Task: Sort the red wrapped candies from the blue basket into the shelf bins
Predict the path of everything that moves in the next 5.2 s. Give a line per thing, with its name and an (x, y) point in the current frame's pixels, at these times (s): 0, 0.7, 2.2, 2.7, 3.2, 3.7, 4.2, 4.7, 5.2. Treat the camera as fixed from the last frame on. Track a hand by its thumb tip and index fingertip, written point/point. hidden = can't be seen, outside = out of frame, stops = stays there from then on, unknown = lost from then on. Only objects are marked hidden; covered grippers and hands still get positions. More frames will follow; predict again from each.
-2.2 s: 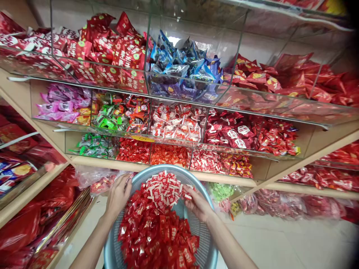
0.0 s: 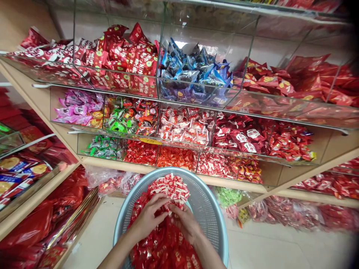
handful of red-and-white wrapped candies: hidden hidden (170, 172) (186, 177) (189, 178) (180, 176) (188, 185) (178, 176) (184, 190)
left hand: (166, 212)/(172, 199) (161, 189)/(162, 186) (143, 181)/(144, 178) stops
right hand: (171, 205)/(170, 202) (175, 202)/(174, 202) (165, 173)/(165, 174) (179, 177)/(182, 177) (182, 179)/(184, 182) (182, 180)/(174, 173) (191, 189)/(182, 181) (180, 180)/(174, 174) (178, 190)/(181, 191)

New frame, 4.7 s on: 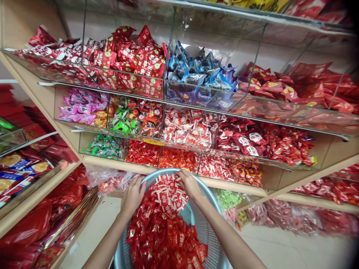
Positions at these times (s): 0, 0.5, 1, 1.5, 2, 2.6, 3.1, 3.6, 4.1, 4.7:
handful of red-and-white wrapped candies: (179, 178) (186, 191) (190, 207) (185, 207) (184, 205) (182, 206) (183, 207) (214, 165) (210, 164) hidden
right hand: (182, 182)/(175, 175) (180, 192)/(183, 192) (184, 208)/(188, 207) (181, 206)/(181, 208) (179, 202)/(183, 203) (176, 201)/(179, 206) (177, 202)/(182, 206) (208, 165)/(214, 161) (204, 169)/(206, 166) (211, 159)/(213, 160)

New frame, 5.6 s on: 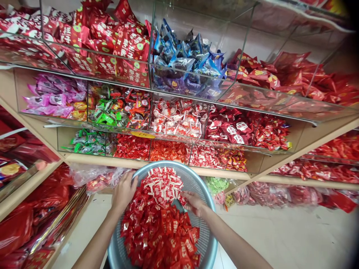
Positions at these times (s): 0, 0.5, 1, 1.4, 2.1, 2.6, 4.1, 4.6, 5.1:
right hand: (180, 193)/(181, 195) (177, 193)/(180, 195) (179, 193)/(184, 197) (179, 193)/(182, 195) (177, 191)/(181, 194) (179, 191)/(181, 194) (180, 200)/(181, 195) (179, 201)/(179, 201) unknown

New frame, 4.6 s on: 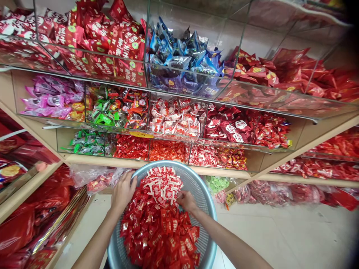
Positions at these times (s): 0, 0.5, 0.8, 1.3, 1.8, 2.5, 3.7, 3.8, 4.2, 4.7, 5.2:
handful of red-and-white wrapped candies: (179, 197) (180, 195) (180, 194) (181, 198) (181, 198) (202, 157) (208, 156) (208, 156) hidden hidden hidden

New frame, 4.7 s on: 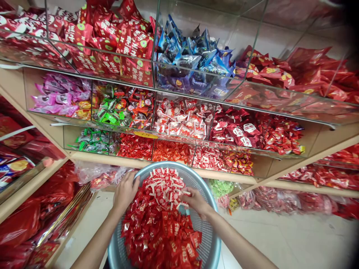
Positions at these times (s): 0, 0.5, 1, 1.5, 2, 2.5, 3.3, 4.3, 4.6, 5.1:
handful of red-and-white wrapped candies: hidden (175, 201) (179, 194) (177, 195) (184, 200) (184, 202) (207, 163) (206, 156) (207, 156) hidden
right hand: (179, 195)/(181, 195) (171, 204)/(174, 203) (174, 192)/(178, 194) (172, 193)/(177, 193) (181, 196)/(181, 195) (181, 202)/(181, 198) (202, 164)/(204, 161) (204, 164)/(201, 154) (208, 161)/(202, 156) (208, 155)/(208, 151)

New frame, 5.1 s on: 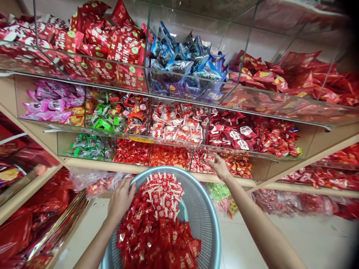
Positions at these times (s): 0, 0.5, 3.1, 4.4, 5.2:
handful of red-and-white wrapped candies: hidden (169, 205) (180, 199) (214, 163) hidden
left hand: (134, 184)/(135, 179) (134, 185)/(135, 179) (102, 213)/(101, 207) (127, 194)/(121, 181) (128, 195)/(123, 182)
right hand: (205, 159)/(206, 155) (165, 207)/(164, 205) (174, 196)/(180, 198) (208, 163)/(211, 162) (159, 202)/(162, 195)

